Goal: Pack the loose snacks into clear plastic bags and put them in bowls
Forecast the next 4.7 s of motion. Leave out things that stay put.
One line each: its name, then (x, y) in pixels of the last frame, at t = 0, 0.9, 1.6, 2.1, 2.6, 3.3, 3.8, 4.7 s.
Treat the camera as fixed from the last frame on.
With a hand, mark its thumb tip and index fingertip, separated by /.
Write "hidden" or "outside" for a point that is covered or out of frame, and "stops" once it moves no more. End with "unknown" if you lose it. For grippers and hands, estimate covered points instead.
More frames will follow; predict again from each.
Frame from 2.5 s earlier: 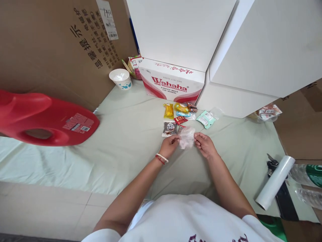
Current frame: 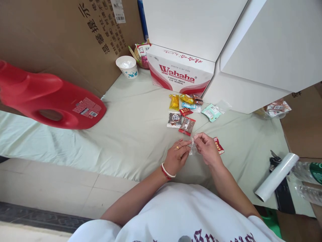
clear plastic wrap sheet: (193, 145) (195, 156) (200, 145) (188, 159) (190, 159) (184, 159) (185, 156) (173, 160)
red-edged brown snack packet: (187, 126) (187, 126) (187, 126) (187, 126) (187, 126) (187, 126) (187, 126) (208, 123)
left hand: (192, 152)/(193, 151) (192, 138)/(189, 144) (189, 160)/(190, 165) (175, 155)/(170, 145) (178, 142)/(179, 143) (159, 141)/(161, 146) (169, 153)/(172, 143) (170, 165)/(166, 146)
right hand: (195, 134)/(196, 140) (201, 148)/(200, 150) (201, 149)/(196, 150) (194, 158)/(193, 161) (200, 154)/(199, 153) (208, 155)/(207, 158) (205, 154)/(206, 151) (207, 131)/(206, 123)

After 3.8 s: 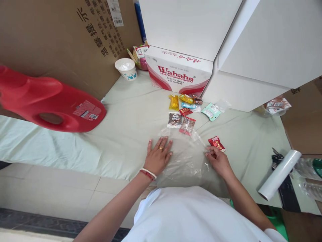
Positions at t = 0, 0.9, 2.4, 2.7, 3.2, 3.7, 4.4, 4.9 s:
clear plastic wrap sheet: (186, 155) (174, 160) (174, 160) (174, 160) (174, 160) (174, 160) (170, 155) (173, 151)
red-edged brown snack packet: (187, 126) (208, 121) (171, 153) stops
black and white snack packet: (175, 120) (175, 120) (175, 120) (173, 119) (173, 149) stops
left hand: (170, 154)/(173, 143) (171, 165)/(166, 146) (159, 163)/(158, 146) (156, 164)/(157, 149) (156, 164)/(157, 149) (153, 171)/(161, 160) (151, 172)/(157, 169) (154, 149)/(156, 151)
right hand: (206, 153)/(207, 150) (208, 130)/(207, 122) (197, 135)/(197, 135) (174, 120)/(179, 120) (179, 155)/(179, 155) (172, 160)/(169, 147) (198, 171)/(194, 167) (198, 152)/(195, 146)

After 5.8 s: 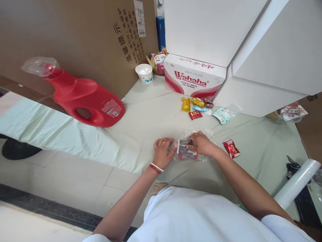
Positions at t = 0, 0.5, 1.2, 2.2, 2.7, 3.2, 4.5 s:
clear plastic wrap sheet: (190, 145) (190, 147) (191, 147) (188, 146) (187, 150) (184, 154) (186, 151)
black and white snack packet: (186, 149) (185, 153) (186, 153) (190, 154) (190, 154) (184, 152) (184, 150)
left hand: (177, 145)/(174, 140) (172, 141)/(171, 142) (173, 142)/(171, 141) (184, 157)/(190, 151) (184, 157)/(190, 153) unknown
right hand: (187, 148)/(187, 143) (189, 152)/(183, 145) (189, 146)/(190, 148) (189, 139)/(188, 140) (189, 144)/(186, 144) (191, 159)/(180, 158) (190, 150)/(184, 149)

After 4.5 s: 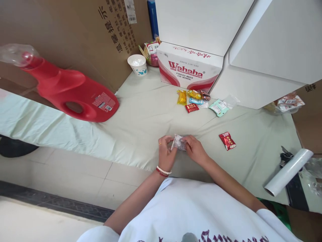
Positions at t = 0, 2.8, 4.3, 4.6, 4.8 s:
white paper bowl: (137, 65) (137, 61) (184, 135) (189, 135) (190, 136)
crumpled white plastic wad: hidden hidden (201, 137) (215, 107) (218, 99)
left hand: (176, 144)/(175, 136) (141, 72)/(137, 64) (176, 148)/(182, 142) (180, 149)/(187, 148) (182, 150)/(189, 149)

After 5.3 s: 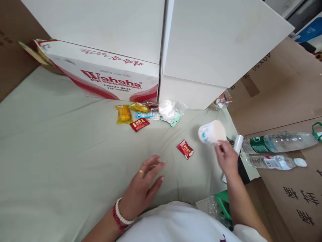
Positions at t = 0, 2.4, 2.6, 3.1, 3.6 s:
white paper bowl: (212, 132) (221, 112) stops
pink plastic bowl: hidden (66, 159) (104, 145) (139, 122) (189, 184)
bunch of assorted snack packets: (40, 52) (60, 154) (98, 138) (134, 127) (134, 122)
left hand: (158, 176)/(167, 165) (74, 188)/(68, 187) (92, 175)/(79, 174) (114, 140)/(115, 140) (158, 168)/(163, 163)
right hand: (215, 145)/(213, 142) (206, 160)/(203, 157) (206, 160)/(203, 157) (207, 159)/(203, 157) (227, 219)/(208, 195)

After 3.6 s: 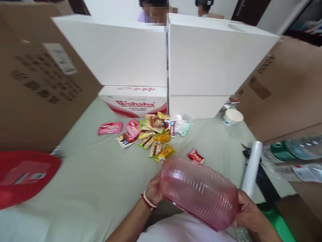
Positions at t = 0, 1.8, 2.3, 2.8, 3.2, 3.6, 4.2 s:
pink plastic bowl: (199, 193) (224, 140) (224, 140) (231, 121) (230, 125) stops
folded clear plastic sheet: (188, 119) (188, 119) (188, 119) (188, 119) (193, 119) (195, 131) (169, 183)
right hand: (237, 231)/(218, 204) (245, 81)/(247, 79) (224, 162)/(222, 154) (233, 133)/(234, 127) (200, 120)/(199, 119) (193, 135)/(198, 136) (172, 190)/(176, 183)

